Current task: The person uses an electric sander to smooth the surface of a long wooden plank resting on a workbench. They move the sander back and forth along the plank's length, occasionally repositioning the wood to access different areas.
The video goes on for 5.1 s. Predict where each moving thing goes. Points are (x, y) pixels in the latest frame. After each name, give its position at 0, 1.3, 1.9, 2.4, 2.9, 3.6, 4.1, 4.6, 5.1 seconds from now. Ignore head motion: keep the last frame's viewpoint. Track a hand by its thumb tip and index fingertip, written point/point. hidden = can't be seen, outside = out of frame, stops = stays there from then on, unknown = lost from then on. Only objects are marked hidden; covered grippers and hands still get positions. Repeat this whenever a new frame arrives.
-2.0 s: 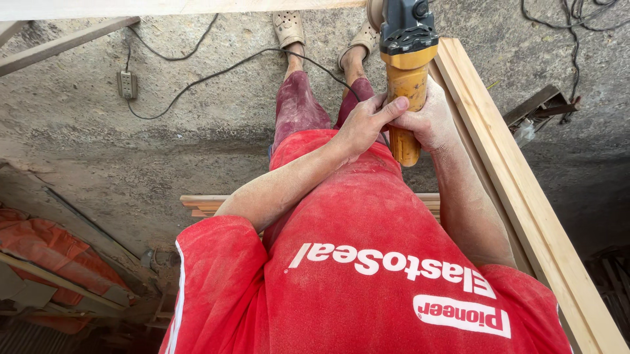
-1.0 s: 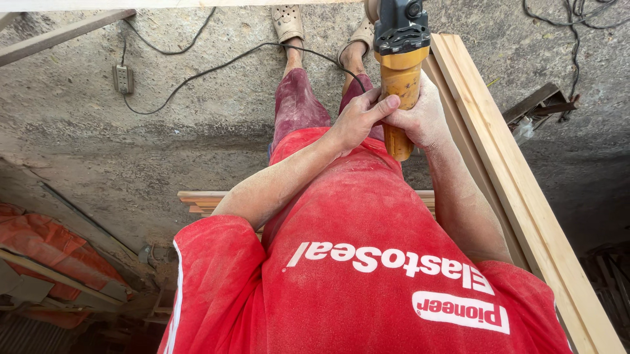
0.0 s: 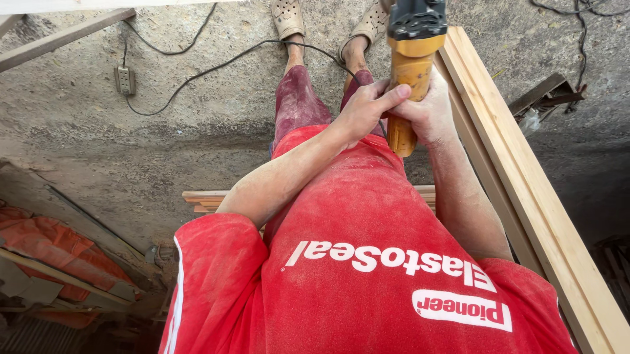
yellow and black electric sander: (412, 59) (355, 50) (396, 41) (367, 47) (440, 46) (414, 58) (411, 54) (366, 47) (374, 37)
left hand: (402, 89)/(408, 86) (354, 82)/(360, 72) (394, 69)/(397, 72) (366, 74)/(373, 76) (424, 70)/(417, 73) (410, 78)/(404, 80) (407, 76)/(400, 81) (361, 78)/(367, 80) (372, 67)/(377, 68)
right hand: (387, 101)/(396, 69) (336, 92)/(342, 61) (377, 82)/(387, 55) (361, 86)/(369, 54) (415, 77)/(425, 50) (399, 85)/(409, 61) (398, 84)/(410, 59) (360, 87)/(370, 62) (361, 77)/(368, 48)

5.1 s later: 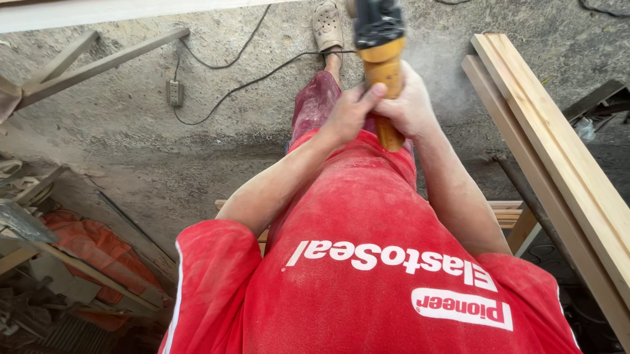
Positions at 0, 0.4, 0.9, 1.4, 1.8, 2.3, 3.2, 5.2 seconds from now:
yellow and black electric sander: (382, 59) (357, 52) (365, 40) (349, 36) (299, 42) (295, 41) (339, 38) (403, 43)
left hand: (380, 88)/(389, 87) (356, 76)/(373, 74) (363, 70)/(379, 67) (353, 66)/(367, 62) (303, 72)/(332, 67) (297, 72)/(325, 65) (341, 64)/(357, 63) (321, 4)/outside
right hand: (369, 99)/(377, 70) (342, 93)/(351, 62) (353, 84)/(358, 53) (338, 83)/(340, 52) (300, 89)/(304, 58) (292, 87)/(296, 57) (326, 80)/(333, 51) (388, 88)/(397, 57)

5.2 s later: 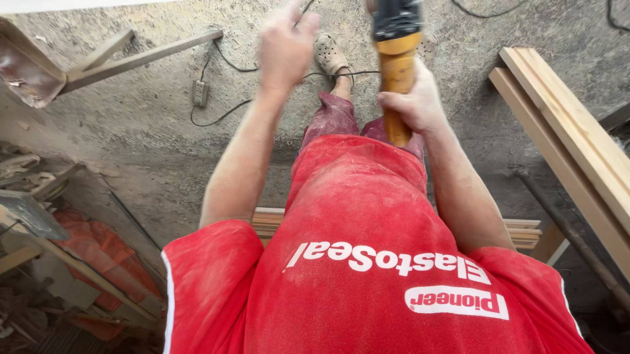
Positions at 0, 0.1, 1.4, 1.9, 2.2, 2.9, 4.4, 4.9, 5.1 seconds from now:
yellow and black electric sander: (398, 55) (365, 56) (398, 31) (405, 35) (480, 49) (491, 67) (430, 49) (322, 36) (334, 27)
left hand: (318, 15)/(310, 9) outside outside outside outside outside outside unknown
right hand: (382, 99)/(392, 69) (356, 99)/(366, 69) (374, 75)/(384, 45) (385, 83)/(396, 52) (452, 87)/(467, 59) (465, 106)/(478, 77) (405, 88)/(416, 59) (320, 78)/(324, 46) (331, 75)/(336, 45)

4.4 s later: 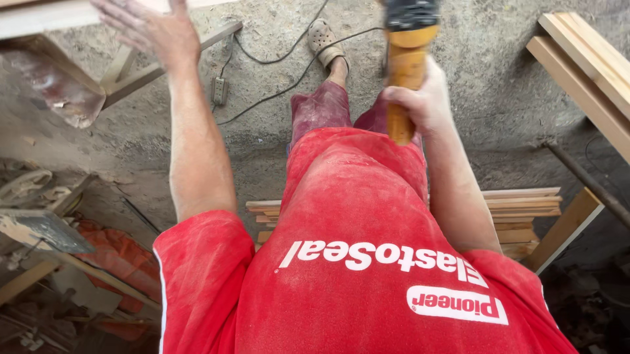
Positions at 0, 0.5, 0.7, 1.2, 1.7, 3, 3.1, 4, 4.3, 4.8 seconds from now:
yellow and black electric sander: (409, 47) (294, 45) (305, 35) (276, 34) (318, 28) (443, 37) (410, 46) (353, 18) outside outside
right hand: (387, 91)/(396, 57) (298, 90)/(298, 54) (308, 86)/(310, 52) (274, 84)/(271, 46) (312, 79)/(313, 47) (414, 78)/(426, 50) (394, 83)/(405, 51) (330, 70)/(341, 43) (383, 32)/(396, 9) (346, 21)/outside

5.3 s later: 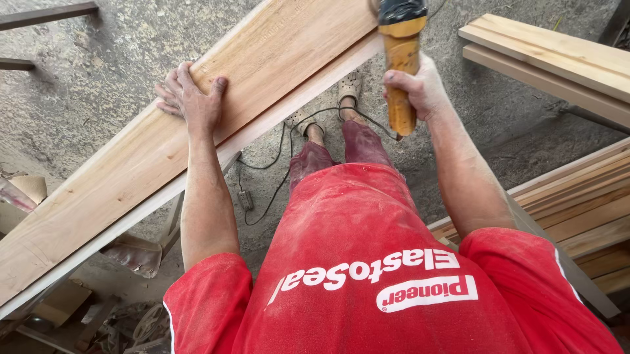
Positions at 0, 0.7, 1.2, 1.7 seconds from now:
yellow and black electric sander: (402, 37) (370, 63) (366, 41) (397, 20)
right hand: (385, 72)/(389, 56) (366, 100)/(366, 79) (361, 80)/(363, 61) (382, 51)/(387, 35)

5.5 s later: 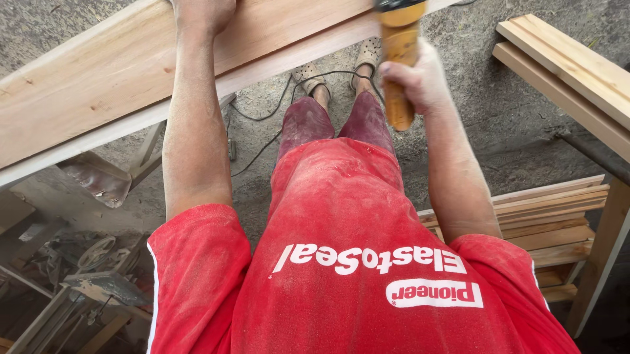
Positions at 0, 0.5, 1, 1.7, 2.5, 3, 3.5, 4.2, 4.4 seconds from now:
yellow and black electric sander: (401, 28) (476, 13) (345, 6) outside outside outside (308, 11) (439, 1) (477, 7)
right hand: (384, 65)/(392, 42) (448, 25)/(456, 8) (336, 45)/(343, 23) (418, 26)/(425, 1) (466, 17)/(468, 3) (471, 10)/outside (303, 56)/(310, 33) outside outside

